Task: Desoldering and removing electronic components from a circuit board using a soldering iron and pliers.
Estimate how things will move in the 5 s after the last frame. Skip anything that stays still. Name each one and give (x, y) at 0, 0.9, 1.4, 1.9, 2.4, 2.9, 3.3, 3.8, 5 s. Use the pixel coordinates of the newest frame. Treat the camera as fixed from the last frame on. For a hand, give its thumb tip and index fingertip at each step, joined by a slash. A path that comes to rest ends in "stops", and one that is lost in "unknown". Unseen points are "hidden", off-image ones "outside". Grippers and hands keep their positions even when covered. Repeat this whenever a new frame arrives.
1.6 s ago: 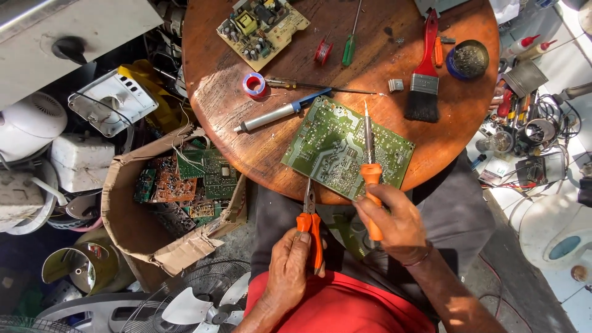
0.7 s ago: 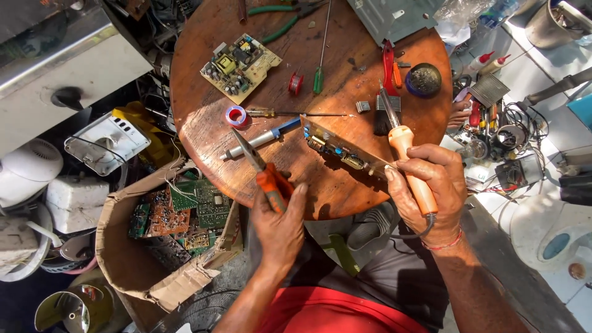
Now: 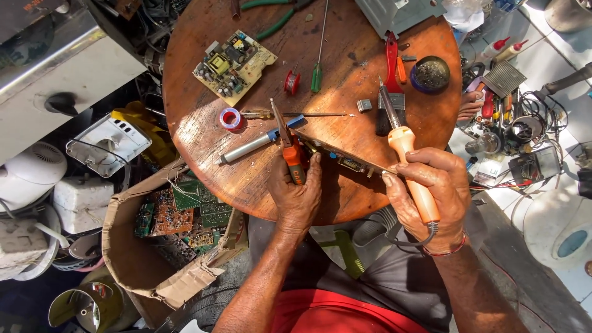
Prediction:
orange-handled soldering iron: (403, 150) (401, 149) (403, 148) (407, 134) (405, 126) (396, 126) stops
green and brown circuit board: (342, 153) (337, 154) (338, 154) (342, 155) (344, 148) (338, 134) (335, 135) (332, 137) (335, 130)
orange-handled needle-nose pliers: (290, 151) (270, 219) (264, 192) (254, 175) (266, 158) (269, 157) (272, 171) (281, 158) (292, 180)
left hand: (316, 154)/(301, 155) (266, 231)/(262, 234) (255, 200)/(236, 207) (241, 178)/(233, 183) (253, 167)/(247, 170) (269, 166)/(264, 180) (258, 184)/(254, 188) (272, 170)/(259, 168) (288, 196)/(276, 193)
right hand: (389, 174)/(401, 166) (388, 172)/(401, 166) (388, 172)/(400, 165) (400, 158)/(403, 152) (398, 148)/(402, 145) (387, 151)/(390, 147) (386, 151)/(388, 146) stops

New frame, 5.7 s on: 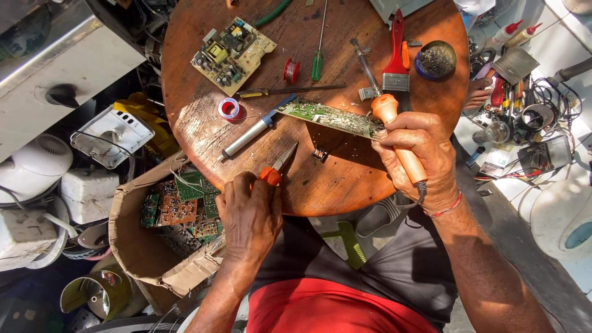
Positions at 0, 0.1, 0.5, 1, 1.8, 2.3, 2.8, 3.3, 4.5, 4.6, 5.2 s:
orange-handled soldering iron: (387, 114) (387, 113) (388, 97) (395, 88) (427, 101) (427, 104) (419, 123) (413, 111) (408, 134) (408, 133) (424, 122)
green and brown circuit board: (328, 118) (329, 118) (327, 110) (333, 105) (354, 121) (356, 122) (347, 132) (344, 125) (344, 149) (343, 150) (352, 133)
orange-handled needle-nose pliers: (272, 174) (276, 184) (310, 184) (237, 167) (255, 147) (255, 147) (255, 147) (260, 156) (292, 199) (294, 199) (290, 156)
small black and copper component: (319, 154) (319, 154) (319, 154) (319, 154) (317, 155) (308, 115) (299, 77) stops
left hand: (279, 188)/(266, 195) (282, 197)/(269, 203) (323, 198)/(308, 204) (258, 179)/(247, 192) (314, 167)/(305, 153) (279, 140)/(269, 130) (293, 59)/(279, 39) (279, 176)/(255, 153) (295, 215)/(300, 221) (298, 215)/(302, 215) (291, 159)/(274, 154)
right hand: (378, 140)/(382, 138) (378, 140)/(383, 137) (382, 120)/(388, 120) (390, 111)/(397, 112) (416, 115)/(429, 118) (413, 124)/(426, 127) (405, 146)/(415, 148) (405, 130)/(417, 132) (399, 160)/(413, 165) (399, 160)/(413, 165) (413, 144)/(425, 147)

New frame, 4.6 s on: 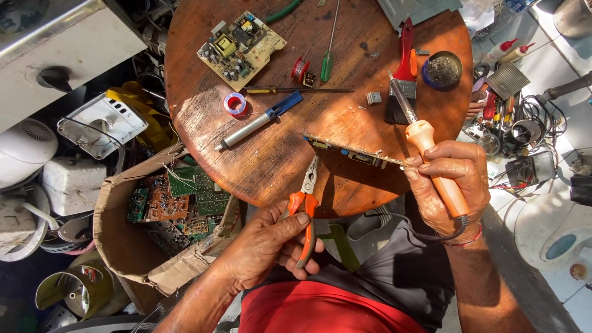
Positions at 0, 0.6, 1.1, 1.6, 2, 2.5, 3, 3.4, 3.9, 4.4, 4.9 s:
orange-handled soldering iron: (423, 141) (440, 130) (438, 142) (435, 140) (441, 134) (436, 137) (434, 135) (436, 128) (434, 128) (433, 127) (413, 157)
green and brown circuit board: (356, 154) (366, 138) (368, 148) (367, 145) (370, 138) (364, 140) (364, 138) (379, 134) (376, 133) (377, 133) (358, 153)
orange-handled needle-nose pliers: (303, 201) (298, 157) (293, 151) stops
silver and blue desoldering pump: (260, 120) (260, 120) (282, 107) (304, 108) stops
thin yellow-handled screwdriver: (295, 90) (295, 90) (295, 90) (296, 91) (252, 85) (265, 170) (312, 140) (322, 113) (314, 107) (299, 116) (288, 206)
left hand: (306, 217)/(309, 217) (299, 161)/(281, 155) (276, 122)/(265, 115) (259, 97)/(263, 96) (222, 105)/(226, 94) (249, 207)/(247, 176) (297, 170)/(288, 167) (357, 110)/(356, 94) (336, 107)/(347, 94) (323, 112)/(328, 108) (304, 206)/(312, 187)
right hand: (412, 166)/(427, 172) (427, 152)/(440, 155) (420, 167)/(435, 174) (420, 166)/(435, 170) (424, 158)/(438, 164) (423, 160)/(438, 164) (421, 156)/(435, 161) (424, 151)/(438, 152) (421, 155)/(438, 158) (424, 151)/(436, 153) (400, 190)/(411, 189)

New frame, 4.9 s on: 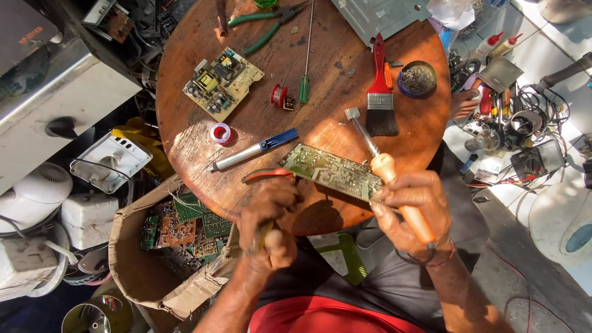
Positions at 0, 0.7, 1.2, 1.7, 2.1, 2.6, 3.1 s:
orange-handled soldering iron: (386, 171) (382, 209) (357, 214) (358, 213) (357, 210) (360, 204) (366, 199)
thin yellow-handled screwdriver: (264, 233) (273, 263) (291, 276) stops
left hand: (271, 235)/(284, 213) (283, 266)/(291, 249) (306, 292)/(310, 256) (298, 260)/(304, 262) (295, 261)/(303, 264) (296, 252)/(304, 259) (298, 252)/(305, 260)
right hand: (378, 204)/(388, 202) (383, 237)/(383, 233) (367, 239)/(372, 221) (369, 236)/(377, 219) (369, 231)/(374, 216) (373, 214)/(379, 209) (385, 204)/(386, 204)

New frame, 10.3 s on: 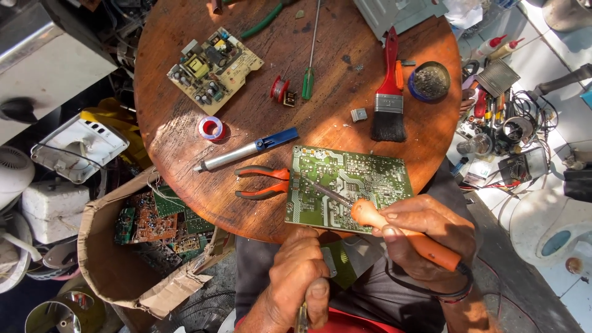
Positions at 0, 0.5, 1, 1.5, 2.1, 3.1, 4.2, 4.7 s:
orange-handled soldering iron: (371, 216) (418, 174) (409, 179) (419, 165) (419, 160) (414, 156) (418, 157) (417, 162)
green and brown circuit board: (349, 188) (351, 178) (341, 164) (348, 164) (356, 168) (356, 166) (370, 170) (364, 177)
thin yellow-handled screwdriver: (302, 314) (280, 211) (269, 262) (267, 248) (281, 195) (277, 193) (316, 154) (290, 160)
left hand: (319, 280)/(320, 285) (308, 171)/(304, 201) (298, 228)/(306, 236) (293, 225)/(306, 227) (332, 176)/(326, 192) (246, 203)/(301, 201) (298, 136)/(328, 163) (267, 177)/(324, 158)
right hand: (390, 229)/(390, 224) (390, 213)/(405, 197) (390, 201)/(396, 197) (411, 186)/(421, 180) (413, 184)/(423, 175) (428, 167)/(426, 172) (434, 159)/(430, 165) (433, 167)/(428, 171)

